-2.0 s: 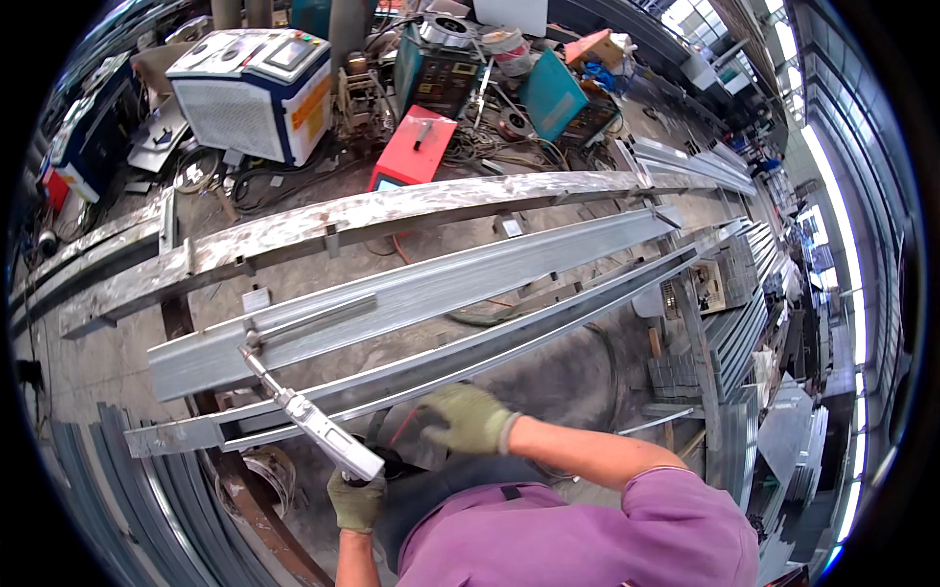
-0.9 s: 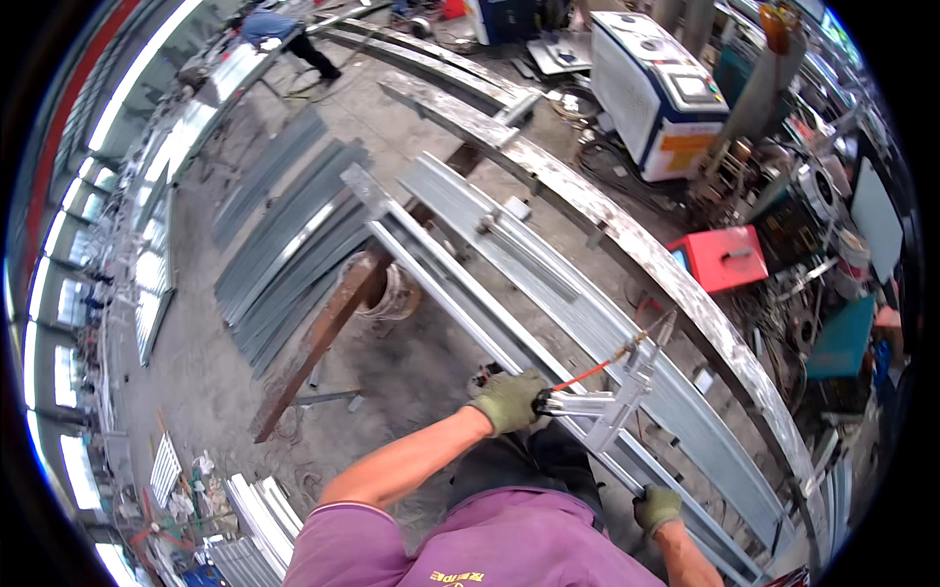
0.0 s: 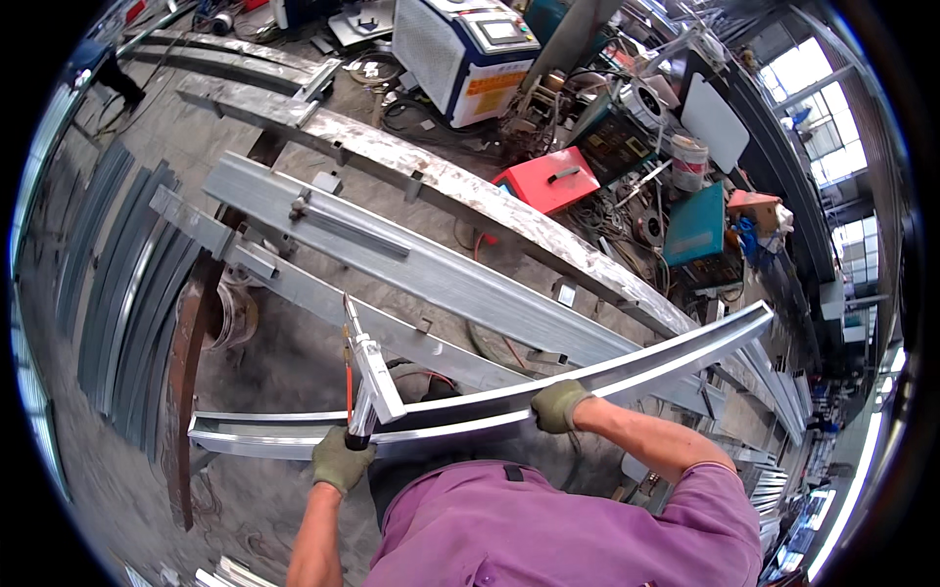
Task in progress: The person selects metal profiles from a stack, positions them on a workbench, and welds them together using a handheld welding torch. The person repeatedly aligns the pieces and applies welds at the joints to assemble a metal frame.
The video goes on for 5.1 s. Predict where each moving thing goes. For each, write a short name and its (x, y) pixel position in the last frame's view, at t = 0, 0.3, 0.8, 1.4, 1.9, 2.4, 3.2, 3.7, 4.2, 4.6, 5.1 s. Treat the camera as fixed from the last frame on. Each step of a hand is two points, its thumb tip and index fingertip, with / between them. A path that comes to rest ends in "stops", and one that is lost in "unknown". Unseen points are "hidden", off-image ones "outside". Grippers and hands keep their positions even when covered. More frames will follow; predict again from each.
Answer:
long rectangular metal frame: (477, 412) (449, 395) (430, 392) (418, 391) (402, 399) (404, 394) (353, 416) (277, 460) (269, 471) (263, 459) (282, 462)
handheld welding torch: (374, 380) (365, 367) (364, 355) (363, 328) (355, 352) (348, 342) (360, 338) (262, 394) (254, 434) (249, 464) (248, 481)
left hand: (373, 448)/(355, 437) (379, 441)/(360, 434) (384, 428)/(368, 427) (378, 407)/(359, 398) (373, 422)/(350, 409) (373, 414)/(350, 405) (375, 409)/(357, 400) (343, 463)/(338, 457) (262, 472)/(240, 492) (251, 450)/(233, 466) (254, 453)/(233, 466)
right hand: (546, 418)/(544, 416) (523, 389)/(535, 374) (500, 364)/(517, 341) (513, 375)/(488, 331) (500, 341)/(477, 314) (523, 316)/(511, 311) (432, 379)/(428, 347) (263, 425)/(263, 414) (270, 460)/(268, 449) (263, 486)/(259, 475) (258, 501)/(257, 491)

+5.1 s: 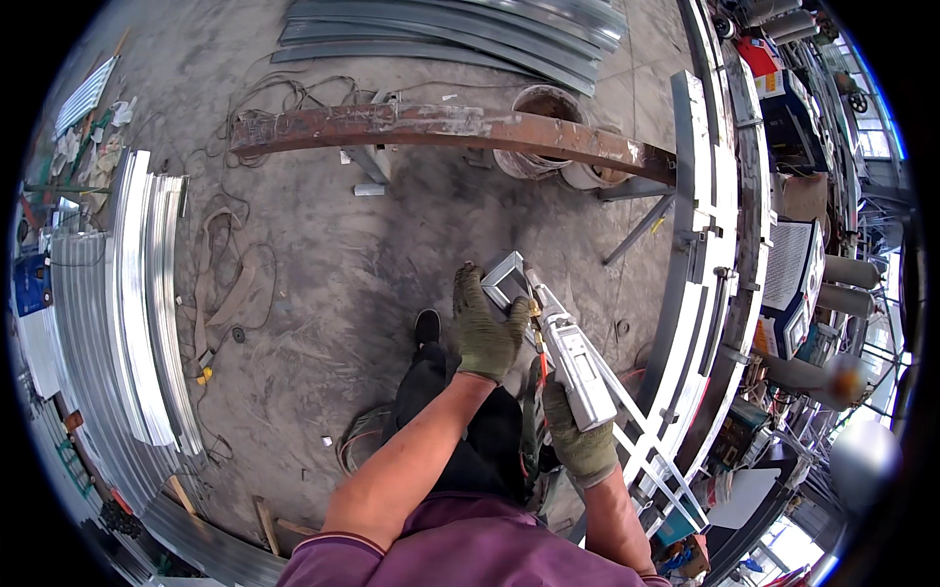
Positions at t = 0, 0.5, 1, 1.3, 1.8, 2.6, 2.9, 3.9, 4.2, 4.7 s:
handheld welding torch: (576, 370) (570, 373) (572, 374) (572, 366) (566, 359) (558, 359) (559, 360) (558, 367) stops
right hand: (547, 390)/(551, 378) (540, 397)/(546, 387) (543, 396)/(549, 383) (542, 387)/(549, 375) (537, 380)/(542, 367) (527, 385)/(535, 355) (528, 385)/(535, 358) (527, 387)/(533, 371) stops

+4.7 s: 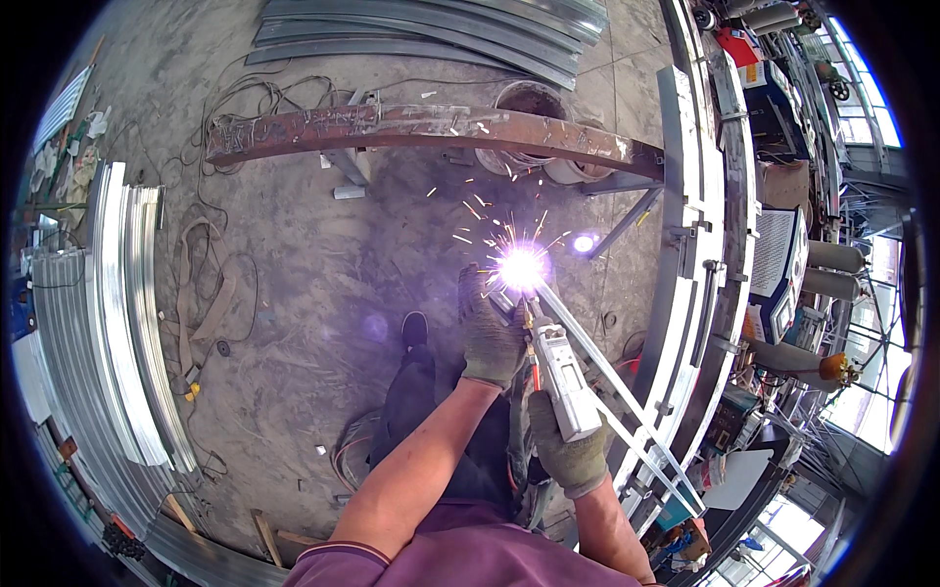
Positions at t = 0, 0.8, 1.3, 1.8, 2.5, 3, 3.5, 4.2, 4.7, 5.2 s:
long rectangular metal frame: (607, 401) (581, 362) (587, 377) (590, 372) (589, 373) (583, 359) (576, 355) stops
handheld welding torch: (564, 380) (628, 377) (671, 356) (697, 321) (663, 302) (652, 280) (624, 325) (615, 322) stops
left hand: (524, 304)/(482, 268) (529, 304)/(481, 272) (576, 378)/(579, 336) (597, 374)/(598, 335) (581, 375)/(592, 330) (557, 314)/(508, 302) (539, 311)/(496, 303) stops
right hand: (534, 402)/(539, 386) (598, 403)/(598, 392) (647, 387)/(647, 382) (676, 366)/(675, 348) (676, 346)/(671, 322) (659, 321)/(659, 300) (630, 357)/(626, 332) (619, 352)/(614, 327) stops

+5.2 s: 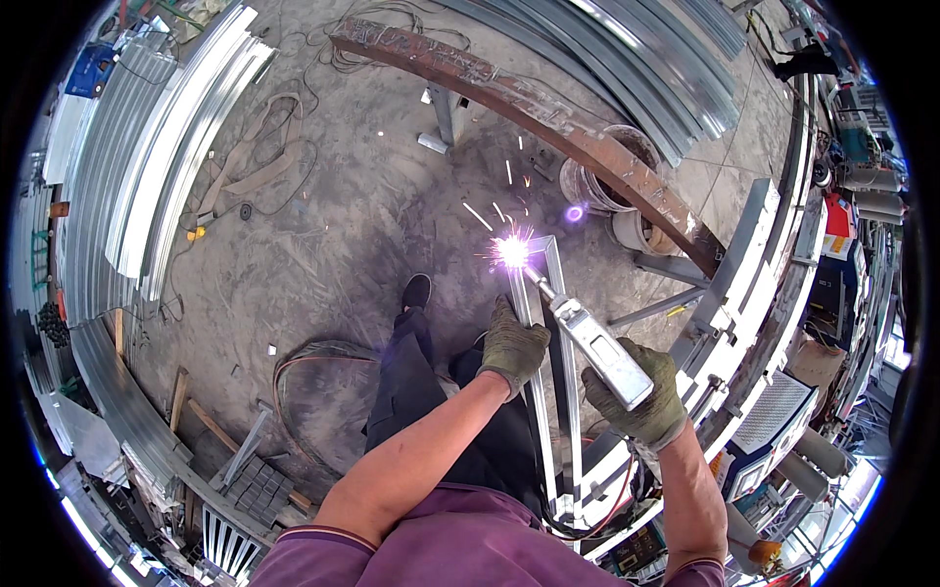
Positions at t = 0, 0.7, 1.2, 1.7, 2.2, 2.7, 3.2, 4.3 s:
long rectangular metal frame: (549, 384) (553, 385) (550, 398) (585, 412) (553, 357) (555, 366) (566, 369) (575, 371)
handheld welding torch: (599, 352) (605, 352) (584, 388) (483, 299) (596, 352) (623, 363) (623, 468) (635, 456)
metal hammer: (698, 416) (698, 416) (698, 416) (697, 405) (683, 329) (627, 177) (575, 158) (558, 235)
left hand: (545, 325)/(506, 299) (546, 326)/(508, 298) (549, 398)/(539, 344) (553, 412)/(545, 395) (584, 432)/(586, 402) (581, 431)/(573, 410) (571, 433)/(578, 410) (581, 433)/(585, 408)
right hand: (589, 384)/(597, 360) (594, 386)/(603, 363) (580, 422)/(596, 372) (671, 392)/(685, 393) (719, 422)/(712, 420) (671, 199)/(666, 174) (620, 164)/(608, 142) (587, 218)/(578, 195)

